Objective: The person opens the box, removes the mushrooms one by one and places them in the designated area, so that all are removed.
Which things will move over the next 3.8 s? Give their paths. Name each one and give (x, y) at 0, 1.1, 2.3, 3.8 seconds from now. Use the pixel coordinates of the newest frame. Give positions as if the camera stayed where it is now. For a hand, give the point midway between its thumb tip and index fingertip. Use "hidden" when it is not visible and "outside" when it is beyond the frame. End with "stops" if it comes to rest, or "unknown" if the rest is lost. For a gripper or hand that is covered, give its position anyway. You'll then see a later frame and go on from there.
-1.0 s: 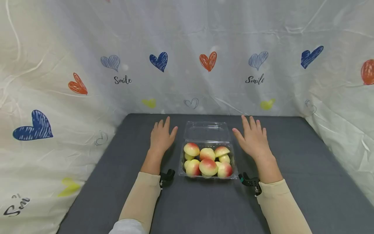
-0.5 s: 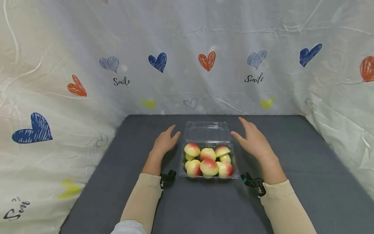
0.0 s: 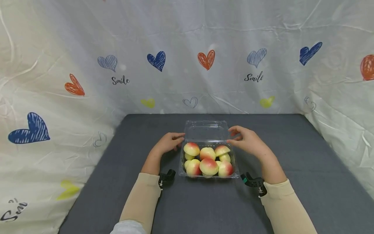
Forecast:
yellow toy mushroom with red-tinted cap: (223, 153) (222, 153) (221, 150) (231, 140)
right hand: (226, 137) (220, 151) (219, 149) (229, 137)

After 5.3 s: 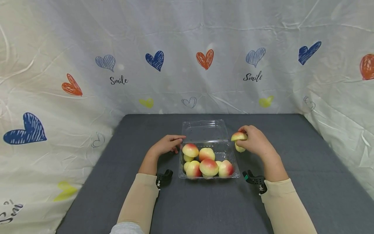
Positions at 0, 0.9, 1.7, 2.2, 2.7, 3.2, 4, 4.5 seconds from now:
right hand: (237, 137) (236, 142) (235, 143) (234, 140) (229, 140) (218, 147) (205, 162) (203, 165)

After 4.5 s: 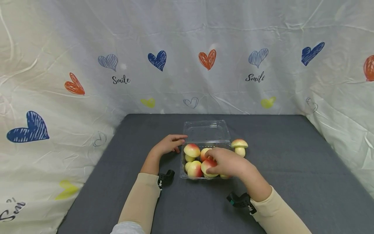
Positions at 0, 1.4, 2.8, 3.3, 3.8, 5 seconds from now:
yellow toy mushroom with red-tinted cap: (210, 168) (209, 167) (225, 152) (230, 149) (237, 146) (250, 142)
right hand: (205, 166) (204, 167) (221, 150) (225, 146) (234, 143) (246, 136)

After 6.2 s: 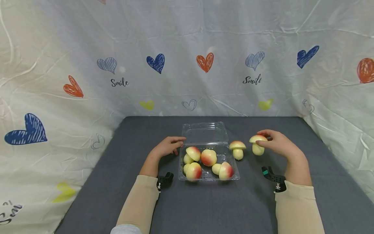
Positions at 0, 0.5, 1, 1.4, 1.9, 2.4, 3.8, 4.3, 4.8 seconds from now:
right hand: (255, 137) (254, 141) (251, 142) (250, 141) (251, 139) (249, 135) (227, 143) (218, 149) (216, 158)

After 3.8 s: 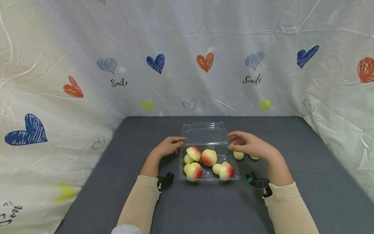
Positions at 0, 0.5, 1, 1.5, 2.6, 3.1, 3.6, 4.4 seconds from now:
yellow toy mushroom with red-tinted cap: (224, 171) (224, 171) (224, 171) (225, 170) (219, 172) (219, 174) (219, 172) (228, 159)
right hand: (227, 143) (218, 149) (216, 158) (220, 165) (219, 171) (212, 174) (212, 171) (223, 156)

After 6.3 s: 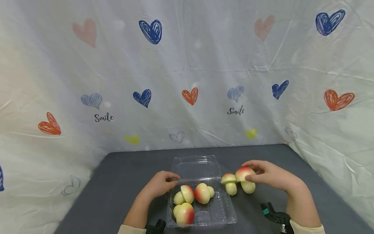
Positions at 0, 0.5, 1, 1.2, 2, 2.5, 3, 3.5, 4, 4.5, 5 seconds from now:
yellow toy mushroom with red-tinted cap: (246, 179) (255, 174) (262, 173) (263, 174) (264, 177) stops
right hand: (241, 173) (251, 168) (259, 168) (260, 168) (263, 171) (262, 171) (261, 166) (248, 161) (237, 161) (224, 167) (214, 175)

